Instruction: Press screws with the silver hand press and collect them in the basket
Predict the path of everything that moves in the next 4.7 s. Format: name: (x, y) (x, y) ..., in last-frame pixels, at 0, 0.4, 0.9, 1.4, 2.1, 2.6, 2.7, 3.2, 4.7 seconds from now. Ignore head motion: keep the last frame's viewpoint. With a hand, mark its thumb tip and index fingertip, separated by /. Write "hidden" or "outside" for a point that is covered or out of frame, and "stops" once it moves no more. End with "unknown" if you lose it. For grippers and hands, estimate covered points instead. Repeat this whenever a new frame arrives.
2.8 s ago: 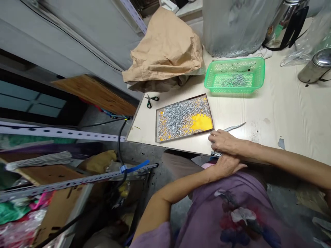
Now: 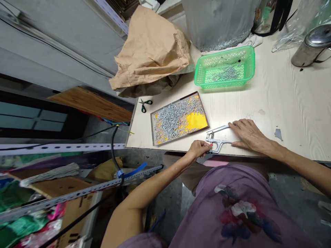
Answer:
silver hand press: (218, 138) (220, 138) (230, 136) (231, 134) (217, 138) (214, 133) (214, 133) (214, 133) (218, 136)
left hand: (213, 146)/(210, 149) (216, 145)/(215, 139) (230, 143)/(230, 130) (231, 138)/(229, 136) (239, 153)/(241, 140) (237, 164)/(236, 155) (225, 161)/(225, 157) (187, 124)/(187, 125) (209, 147)/(207, 150)
right hand: (230, 141)/(227, 125) (231, 139)/(225, 129) (235, 141)/(232, 128) (232, 136)/(235, 136) (234, 120)/(233, 121) (210, 145)/(213, 148) (208, 146)/(211, 149) (217, 87)/(214, 87) (228, 145)/(224, 122)

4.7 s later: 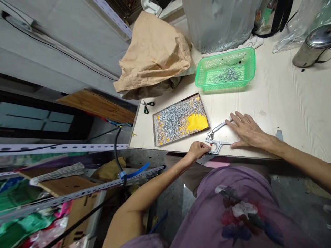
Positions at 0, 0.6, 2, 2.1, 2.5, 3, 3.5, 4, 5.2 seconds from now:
silver hand press: (219, 137) (219, 139) (228, 132) (230, 133) (215, 140) (212, 135) (212, 135) (212, 137) (217, 138)
small silver screw: hidden hidden hidden hidden hidden hidden hidden (201, 135) (211, 144)
left hand: (210, 148)/(208, 151) (210, 147)/(208, 151) (230, 134)/(226, 135) (229, 135)/(227, 131) (238, 151)/(242, 141) (232, 165)/(237, 162) (189, 123)/(189, 124) (200, 133)/(200, 136) (211, 147)/(209, 150)
right hand: (229, 146)/(225, 123) (232, 141)/(226, 131) (231, 131)/(233, 134) (231, 132)/(231, 130) (234, 120)/(235, 122) (209, 147)/(213, 149) (214, 85)/(211, 87) (221, 134)/(220, 134) (228, 143)/(224, 124)

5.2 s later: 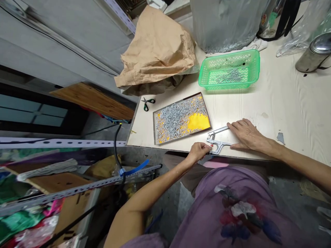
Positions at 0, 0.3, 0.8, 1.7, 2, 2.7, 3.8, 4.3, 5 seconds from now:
silver hand press: (219, 138) (219, 139) (229, 138) (229, 139) (217, 135) (217, 133) (216, 138) stops
left hand: (212, 147)/(210, 151) (212, 145)/(210, 146) (231, 146)/(232, 131) (229, 141)/(227, 137) (232, 146)/(233, 134) (205, 150)/(207, 148) (205, 141)/(203, 144) (208, 147)/(207, 149) (208, 148)/(206, 150)
right hand: (229, 144)/(225, 125) (230, 142)/(224, 128) (234, 144)/(230, 127) (233, 139)/(233, 138) (237, 130)/(234, 127) (202, 144)/(204, 146) (225, 146)/(223, 145) (226, 147)/(224, 147) (225, 147)/(223, 134)

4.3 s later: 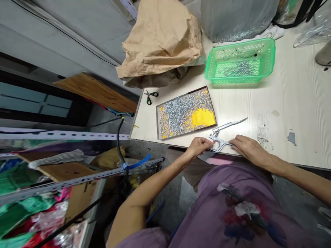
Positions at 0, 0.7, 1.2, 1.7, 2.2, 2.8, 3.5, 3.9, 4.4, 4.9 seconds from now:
silver hand press: (222, 136) (222, 136) (221, 137) (222, 138) (232, 138) (231, 137) (230, 137) (217, 135) (219, 134) (221, 130)
left hand: (213, 144)/(212, 146) (213, 145)/(211, 147) (213, 146)/(211, 147) (213, 145)/(210, 148) (233, 144)/(236, 132) (231, 138)/(227, 138) (231, 138)/(226, 138) (229, 147)/(237, 140) (235, 149)/(243, 145) (235, 151)/(242, 146)
right hand: (232, 145)/(229, 145) (231, 145)/(229, 131) (234, 146)/(230, 125) (237, 143)/(229, 128) (237, 143)/(231, 126) (237, 136)/(234, 139) (234, 136)/(233, 139) (234, 136)/(233, 125) (231, 122)/(231, 123) unknown

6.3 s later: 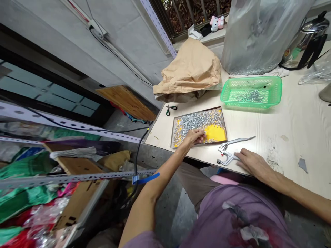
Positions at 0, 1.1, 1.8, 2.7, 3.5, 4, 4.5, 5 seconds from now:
silver hand press: (229, 150) (227, 152) (230, 151) (230, 152) (233, 152) (244, 156) (242, 156) (229, 152)
small silver screw: (205, 133) (211, 142) (221, 155) (222, 158) hidden hidden hidden hidden
left hand: (205, 133)/(205, 134) (214, 142)/(210, 143) (223, 157)/(219, 159) (225, 162)/(220, 163) (233, 159)/(232, 151) (245, 163)/(245, 151) (245, 158)/(238, 156) (241, 167)/(249, 164)
right hand: (236, 158)/(234, 156) (213, 133)/(209, 131) (245, 163)/(241, 164) (241, 164)/(237, 139) (243, 159)/(237, 144) (248, 162)/(248, 153) (245, 156)/(247, 159) (253, 145)/(254, 146)

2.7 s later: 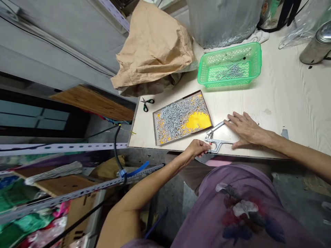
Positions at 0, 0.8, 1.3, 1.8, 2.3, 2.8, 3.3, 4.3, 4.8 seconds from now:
silver hand press: (218, 136) (220, 136) (232, 137) (230, 138) (217, 136) (221, 130) (221, 130) (221, 134) (221, 138)
left hand: (214, 147)/(209, 150) (221, 143)/(219, 135) (233, 144)/(232, 133) (233, 139)/(226, 139) (230, 149)/(238, 144) (228, 166)/(238, 165) (198, 124)/(200, 124) (214, 140)/(213, 142) (214, 146)/(211, 149)
right hand: (229, 146)/(223, 122) (231, 140)/(223, 127) (236, 143)/(235, 134) (232, 137)/(235, 140) (239, 125)/(240, 126) (208, 143)/(210, 145) (208, 142)/(210, 144) (236, 125)/(230, 121) (234, 150)/(231, 123)

